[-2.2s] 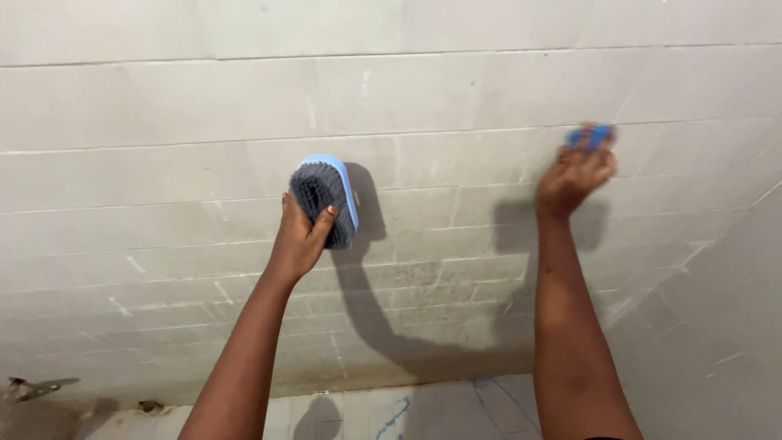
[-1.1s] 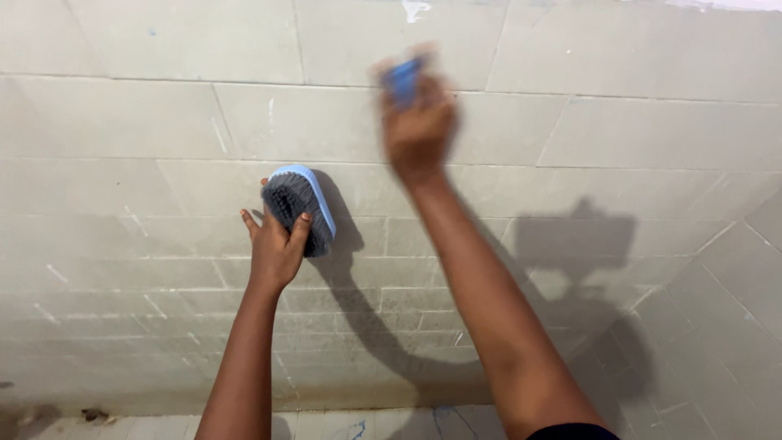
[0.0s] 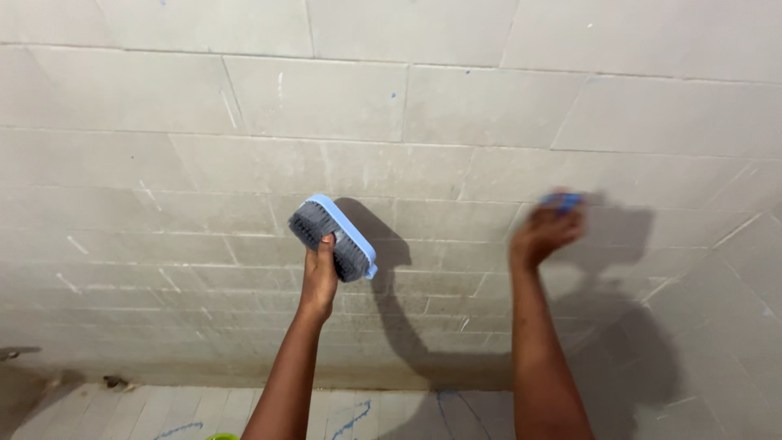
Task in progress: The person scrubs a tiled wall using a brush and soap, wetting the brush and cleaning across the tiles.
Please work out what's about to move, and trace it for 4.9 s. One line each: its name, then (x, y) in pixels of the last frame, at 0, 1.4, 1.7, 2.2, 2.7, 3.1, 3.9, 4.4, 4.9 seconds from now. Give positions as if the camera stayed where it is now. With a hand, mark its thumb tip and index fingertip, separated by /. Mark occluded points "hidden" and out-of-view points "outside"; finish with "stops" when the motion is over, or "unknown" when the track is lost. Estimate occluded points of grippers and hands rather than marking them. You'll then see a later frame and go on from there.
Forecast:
light blue scrub brush with grey bristles: (334, 237) outside outside hidden hidden hidden hidden outside outside
blue soap bar: (563, 202) (107, 410) outside hidden hidden hidden hidden hidden hidden
left hand: (326, 234)/(324, 224) outside outside unknown
right hand: (544, 202)/(560, 189) (164, 338)/(133, 334) outside outside unknown

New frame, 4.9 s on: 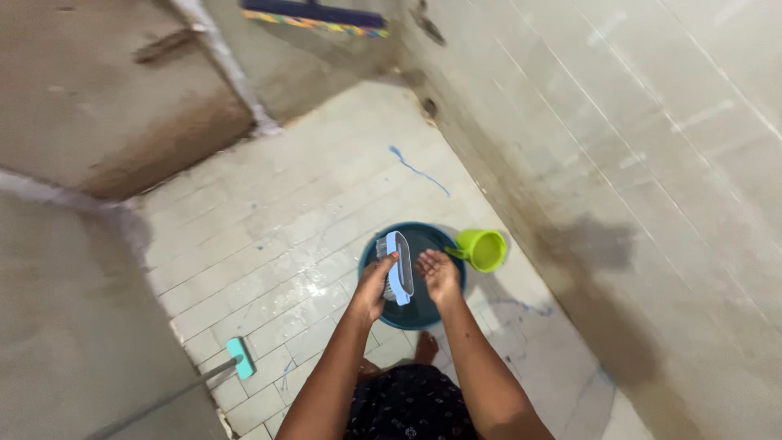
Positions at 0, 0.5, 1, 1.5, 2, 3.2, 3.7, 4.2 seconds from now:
light blue scrub brush with grey bristles: (396, 268) (453, 269) (442, 266) (474, 217) (564, 150) outside outside outside
left hand: (393, 255)/(400, 259) (445, 257)/(449, 261) (436, 253)/(439, 259) (476, 199)/(477, 211) (559, 147)/(544, 143) (404, 76)/(411, 90) unknown
right hand: (435, 248)/(426, 247) (499, 260)/(492, 259) (502, 265)/(498, 261) (689, 147)/(684, 132) (575, 148)/(585, 143) outside outside outside

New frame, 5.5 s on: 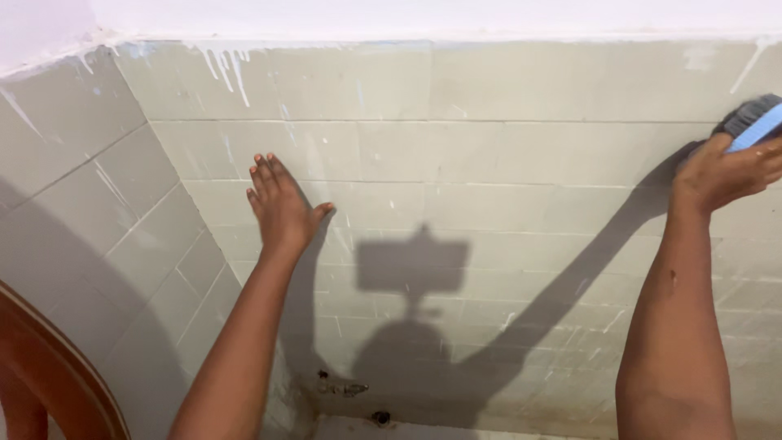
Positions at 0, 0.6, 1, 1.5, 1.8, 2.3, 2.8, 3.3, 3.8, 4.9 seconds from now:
light blue scrub brush with grey bristles: (751, 125) (297, 87) (682, 93) (331, 60) (645, 101) (352, 148) (278, 69) (479, 114) (356, 95) (145, 130)
left hand: (330, 203)/(272, 155) (357, 198)/(287, 141) (355, 200)/(282, 141) (355, 201)/(284, 143) (349, 201)/(278, 145) (342, 201)/(275, 142) (339, 204)/(284, 147) (335, 208)/(278, 146) (330, 212)/(277, 149) (320, 198)/(265, 146)
right hand: (727, 154)/outside (303, 112)/(290, 70) (639, 95)/(696, 83) (337, 81)/(322, 38) (622, 110)/(681, 97) (358, 169)/(347, 140) (284, 84)/(271, 55) (455, 128)/(501, 110) (347, 114)/(350, 76) (176, 142)/(120, 126)

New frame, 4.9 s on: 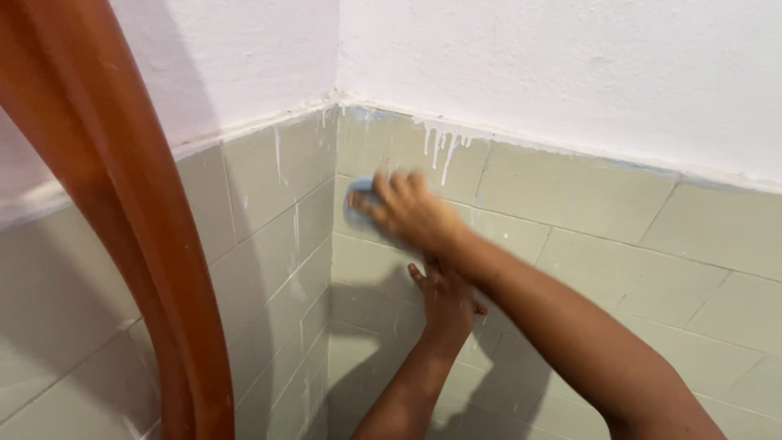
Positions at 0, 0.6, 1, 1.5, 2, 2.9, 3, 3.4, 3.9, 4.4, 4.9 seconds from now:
light blue scrub brush with grey bristles: (367, 203) (361, 188) (352, 196) (505, 198) (765, 322) (730, 306) (610, 266) (621, 260) (442, 219) (623, 273) outside
left hand: (483, 293)/(457, 236) (475, 307)/(448, 245) (477, 297)/(451, 247) (436, 310)/(430, 250) (436, 293)/(425, 215) (442, 301)/(434, 222) (443, 305)/(434, 226) (426, 291)/(414, 229) (419, 286)/(411, 249) (470, 308)/(465, 291) (608, 315)/(556, 242)
right hand: (386, 218)/(351, 196) (374, 193)/(353, 165) (354, 212)/(329, 186) (492, 215)/(508, 186) (738, 308)/outside (695, 304)/(769, 331) (572, 276)/(631, 270) (593, 271)/(635, 254) (434, 237)/(441, 214) (600, 280)/(638, 260) outside

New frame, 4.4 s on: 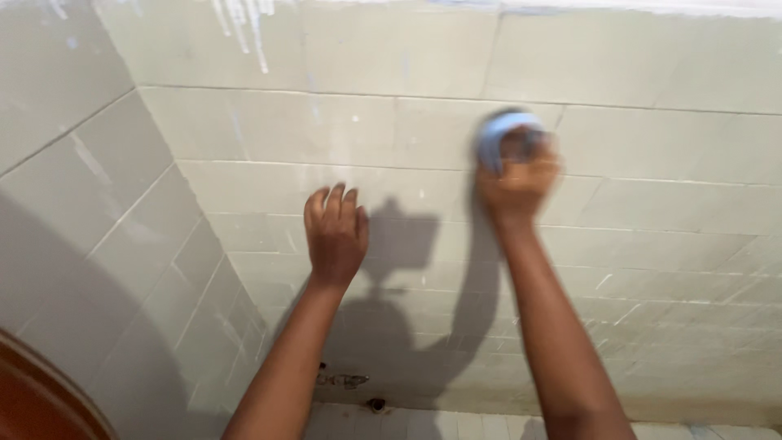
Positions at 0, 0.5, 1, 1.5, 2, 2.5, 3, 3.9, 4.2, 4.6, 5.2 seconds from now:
light blue scrub brush with grey bristles: (511, 141) (776, 152) (595, 64) (619, 72) outside (611, 77) (662, 101) outside (623, 4) outside outside
left hand: (355, 208)/(348, 191) (500, 189)/(442, 117) (504, 194)/(454, 119) (501, 195)/(449, 121) (497, 195)/(447, 121) (500, 198)/(454, 122) (490, 200)/(447, 122) (387, 194)/(331, 109) (356, 209)/(341, 117) (349, 211)/(335, 123) (354, 187)/(328, 135)
right hand: (490, 153)/(524, 123) (739, 153)/outside (579, 87)/(599, 61) (584, 105)/(630, 65) outside (593, 101)/(626, 54) (644, 124)/(707, 86) (484, 35)/outside (592, 38)/outside (283, 7)/outside (121, 10)/outside

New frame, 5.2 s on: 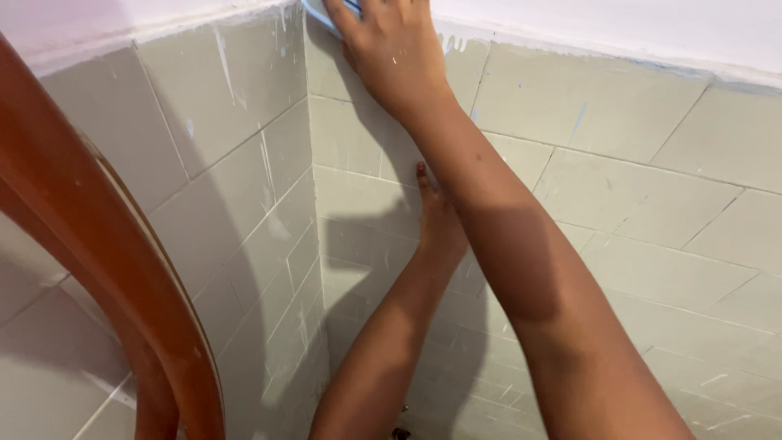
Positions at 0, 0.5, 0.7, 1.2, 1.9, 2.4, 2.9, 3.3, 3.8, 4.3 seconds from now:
light blue scrub brush with grey bristles: (332, 12) (764, 168) (716, 145) (368, 56) (499, 129) (685, 200) (468, 160) (465, 231) outside (771, 142)
left hand: (490, 213)/(479, 160) (479, 233)/(489, 161) (481, 236)/(489, 165) (453, 262)/(450, 220) (407, 255)/(395, 231) (406, 225)/(418, 170) (394, 192)/(395, 170) (398, 194)/(385, 169) (569, 187)/(572, 136) (711, 225)/(707, 116)
right hand: (358, 35)/(342, 2) (723, 175)/outside (668, 155)/(751, 160) (388, 86)/(357, 47) (497, 155)/(504, 128) (631, 217)/(705, 221) (472, 174)/(460, 156) (479, 234)/(455, 219) outside (752, 167)/outside

